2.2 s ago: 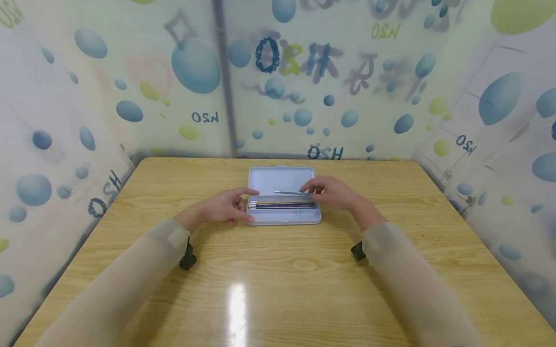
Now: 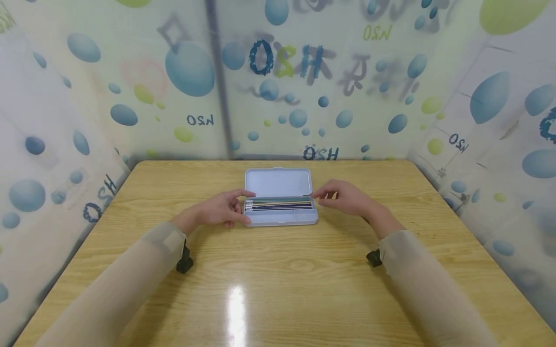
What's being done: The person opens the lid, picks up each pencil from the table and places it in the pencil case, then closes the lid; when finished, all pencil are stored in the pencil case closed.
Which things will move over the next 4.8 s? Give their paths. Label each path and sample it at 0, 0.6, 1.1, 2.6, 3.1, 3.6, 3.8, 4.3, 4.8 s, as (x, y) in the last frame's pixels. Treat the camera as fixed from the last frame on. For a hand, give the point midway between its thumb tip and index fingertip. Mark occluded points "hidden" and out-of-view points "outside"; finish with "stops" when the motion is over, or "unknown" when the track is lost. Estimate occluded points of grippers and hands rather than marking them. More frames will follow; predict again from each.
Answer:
black pencil: (373, 225) (373, 225) (373, 225) (361, 208) (353, 201) (332, 195) (323, 194) (297, 196) (285, 203)
right hand: (312, 200) (347, 210) (359, 213) (359, 209) (350, 202) (332, 197) (322, 197) (297, 198) (284, 203)

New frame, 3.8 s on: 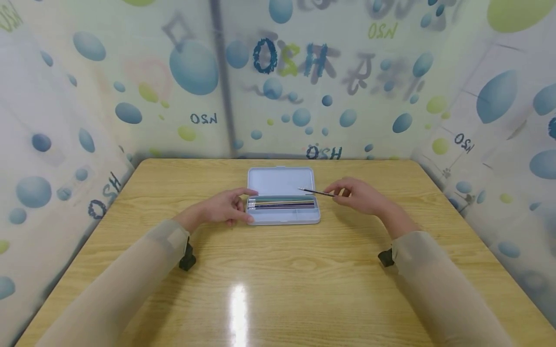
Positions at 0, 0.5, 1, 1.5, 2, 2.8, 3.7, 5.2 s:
black pencil: (326, 194) (300, 195) (287, 202) (283, 204) stops
left hand: (250, 206) (250, 207) (250, 206) (250, 206) (250, 206) (250, 207) (248, 203) (245, 169)
right hand: (325, 196) (300, 197) (286, 202) (283, 205) (282, 206) (286, 204) (298, 202) (307, 174)

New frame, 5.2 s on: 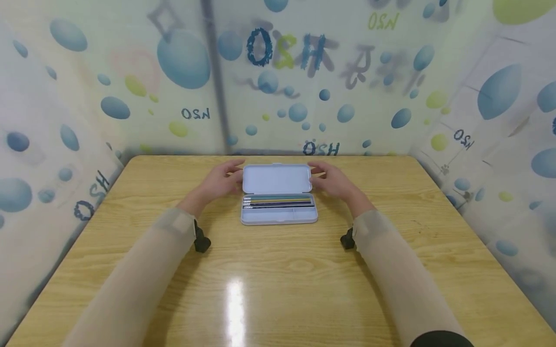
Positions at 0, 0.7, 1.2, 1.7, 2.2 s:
pale blue hinged pencil case: (278, 195) (278, 194) (279, 195) (279, 203) (280, 206)
left hand: (240, 166) (240, 166) (241, 167) (242, 184) (245, 199)
right hand: (304, 171) (307, 168) (308, 170) (311, 183) (308, 198)

